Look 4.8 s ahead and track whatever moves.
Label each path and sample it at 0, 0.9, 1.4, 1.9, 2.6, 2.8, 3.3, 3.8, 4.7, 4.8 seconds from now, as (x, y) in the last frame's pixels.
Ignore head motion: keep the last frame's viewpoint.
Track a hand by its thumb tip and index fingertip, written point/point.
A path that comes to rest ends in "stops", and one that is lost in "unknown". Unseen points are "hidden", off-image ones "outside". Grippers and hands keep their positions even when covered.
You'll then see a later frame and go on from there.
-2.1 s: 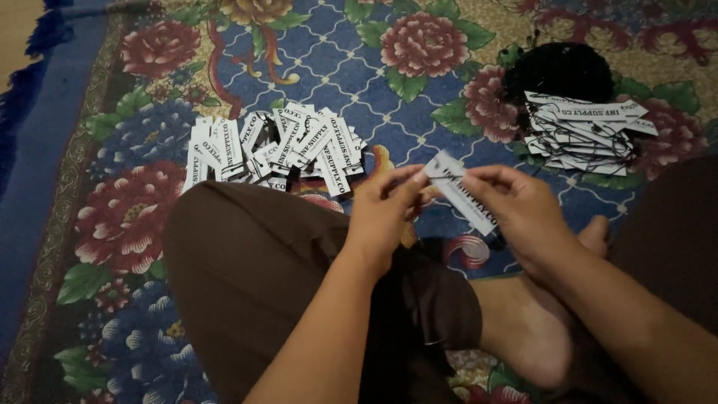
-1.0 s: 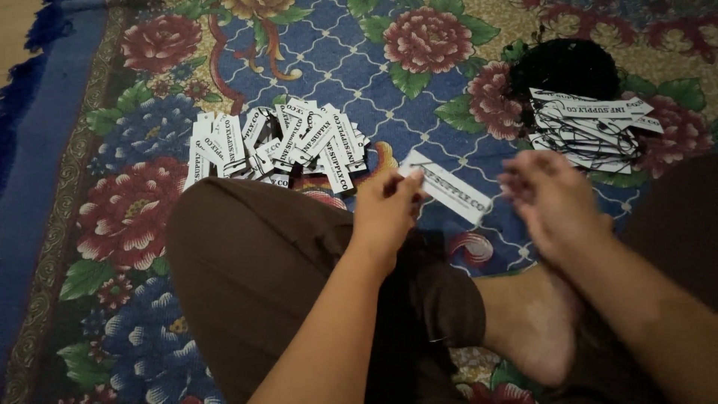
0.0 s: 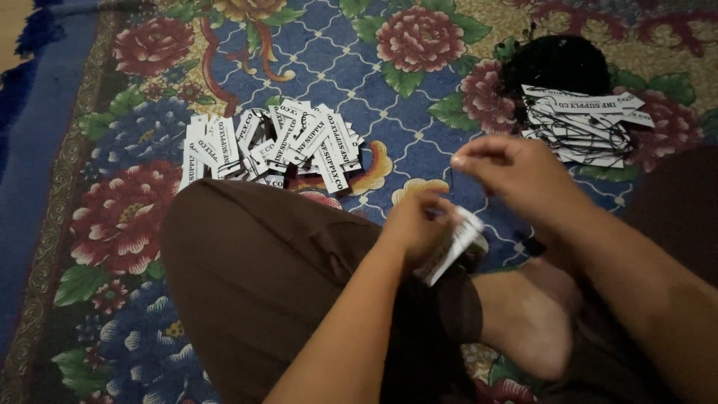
white printed hang tag with black string: (453, 245) (453, 249) (455, 253) (430, 220) (456, 242) (454, 240) (456, 215) (442, 192) (450, 187) (451, 189)
left hand: (458, 223)/(455, 217) (465, 229)/(464, 229) (461, 228)/(455, 227) (420, 193)/(425, 185) (456, 216)/(460, 209) (453, 215)/(456, 209) (442, 197)/(447, 191) (443, 187)/(437, 182) (440, 199)/(446, 175) (439, 196)/(447, 176)
right hand: (458, 168)/(458, 161) (475, 222)/(461, 222) (469, 220)/(465, 218) (475, 195)/(473, 196) (488, 205)/(470, 196) (483, 199)/(468, 188) (465, 183)/(456, 166) (456, 179)/(463, 153) (461, 194)/(457, 158) (461, 194)/(459, 154)

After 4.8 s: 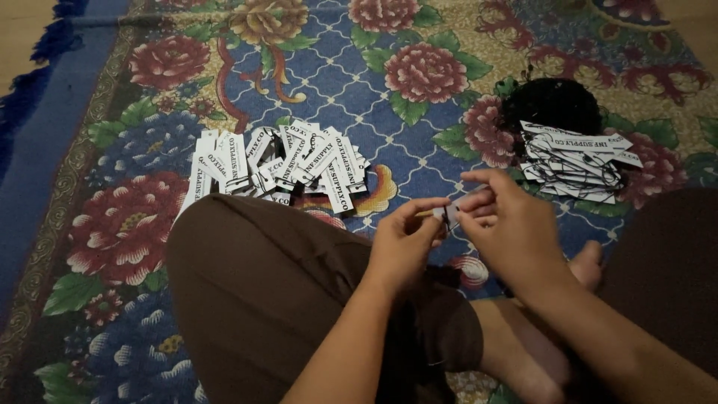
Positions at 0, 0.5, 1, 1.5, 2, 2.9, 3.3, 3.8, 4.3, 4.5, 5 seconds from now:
white printed hang tag with black string: (451, 214) (454, 218) (464, 210) (464, 205) (458, 210) (459, 200) (460, 197) (465, 196) (465, 189) (469, 197) (462, 189)
left hand: (440, 221)/(447, 202) (444, 217)/(447, 206) (447, 221)/(446, 210) (443, 222)/(445, 217) (441, 217)/(449, 206) (448, 223)/(440, 210) (442, 221)/(441, 211) (437, 224)/(440, 211) (435, 218)/(436, 207) (439, 221)/(440, 210) (443, 213)/(448, 191)
right hand: (461, 220)/(460, 182) (457, 225)/(453, 188) (462, 221)/(460, 166) (458, 222)/(439, 163) (463, 216)/(472, 143) (464, 222)/(460, 158) (460, 221)/(471, 153) (459, 224)/(465, 169) (450, 236)/(459, 178) (454, 230)/(463, 182) (468, 213)/(484, 177)

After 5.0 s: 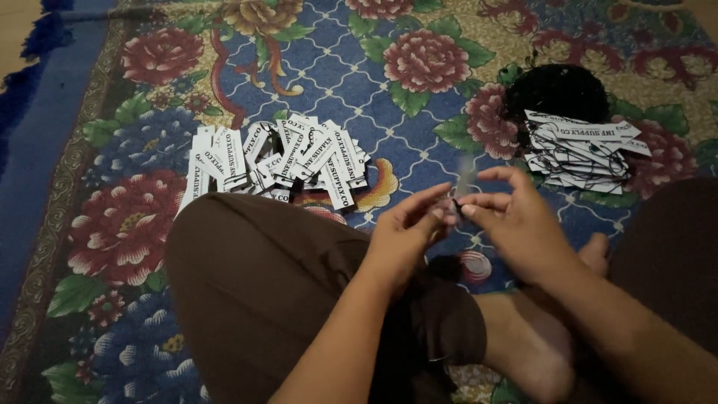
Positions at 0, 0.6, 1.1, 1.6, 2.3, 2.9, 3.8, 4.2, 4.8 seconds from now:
white printed hang tag with black string: (461, 189) (388, 192) (324, 170) (315, 173) stops
white printed hang tag with black string: (596, 131) (596, 131) (596, 131) (596, 131) (584, 139) (532, 136) (459, 210) (469, 260) (422, 179)
left hand: (443, 213)/(447, 190) (385, 173)/(383, 175) (302, 154)/(288, 174) (394, 192)/(393, 185) (439, 211)/(412, 211) (428, 206)/(418, 204) (444, 217)/(454, 204) (451, 261)/(460, 248) (409, 179)/(420, 163)
right hand: (469, 213)/(484, 175) (492, 197)/(482, 173) (510, 204)/(511, 184) (540, 191)/(538, 175) (552, 158)/(550, 144) (559, 110)/(558, 96) (496, 179)/(484, 179) (471, 219)/(468, 210) (481, 210)/(467, 211)

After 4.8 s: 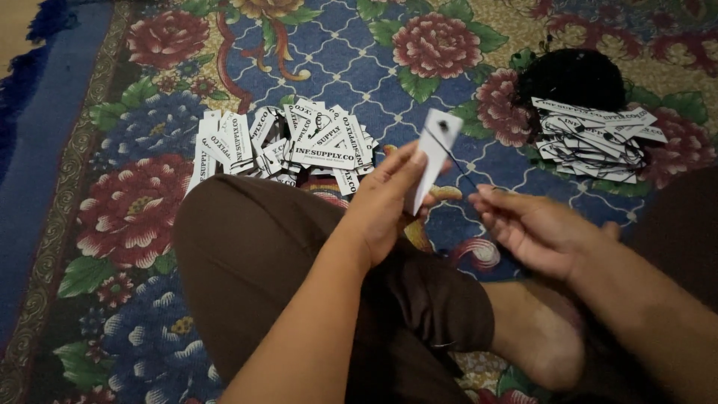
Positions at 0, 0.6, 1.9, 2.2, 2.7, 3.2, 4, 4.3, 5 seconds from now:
white printed hang tag with black string: (432, 159) (468, 203) (451, 192) (477, 194) (474, 202) (465, 202) (326, 165) stops
left hand: (418, 160)/(429, 144) (451, 202)/(451, 199) (439, 185)/(447, 181) (464, 205)/(466, 195) (461, 221)/(462, 211) (454, 199)/(457, 195) (326, 183)/(321, 180) (322, 137)/(282, 174) (452, 192)/(394, 135)
right hand: (492, 193)/(478, 195) (491, 166)/(478, 162) (473, 192)/(479, 181) (489, 194)/(487, 180) (490, 202)/(481, 172) (484, 196)/(485, 165) (473, 204)/(470, 185) (480, 207)/(478, 183) (578, 152)/(585, 133)

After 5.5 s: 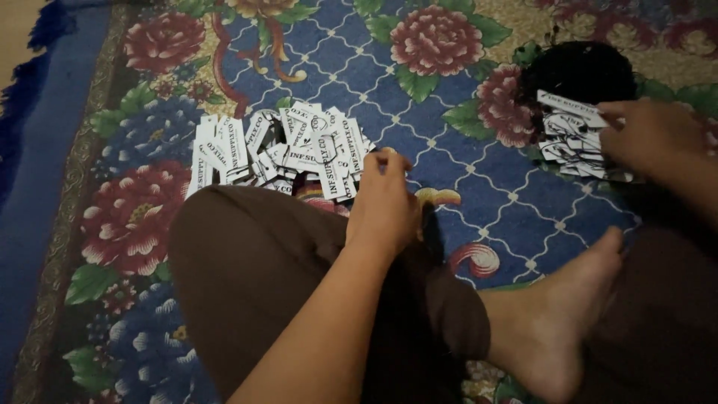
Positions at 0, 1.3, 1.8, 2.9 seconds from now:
white printed hang tag with black string: (579, 109) (457, 160) (448, 182) (418, 181)
left hand: (405, 199)/(406, 168) (421, 166)/(423, 160) (437, 167)/(429, 176) (403, 164)/(409, 169)
right hand: (613, 135)/(614, 110) (475, 200)/(480, 163) (469, 218)/(473, 182) (505, 184)/(502, 170)

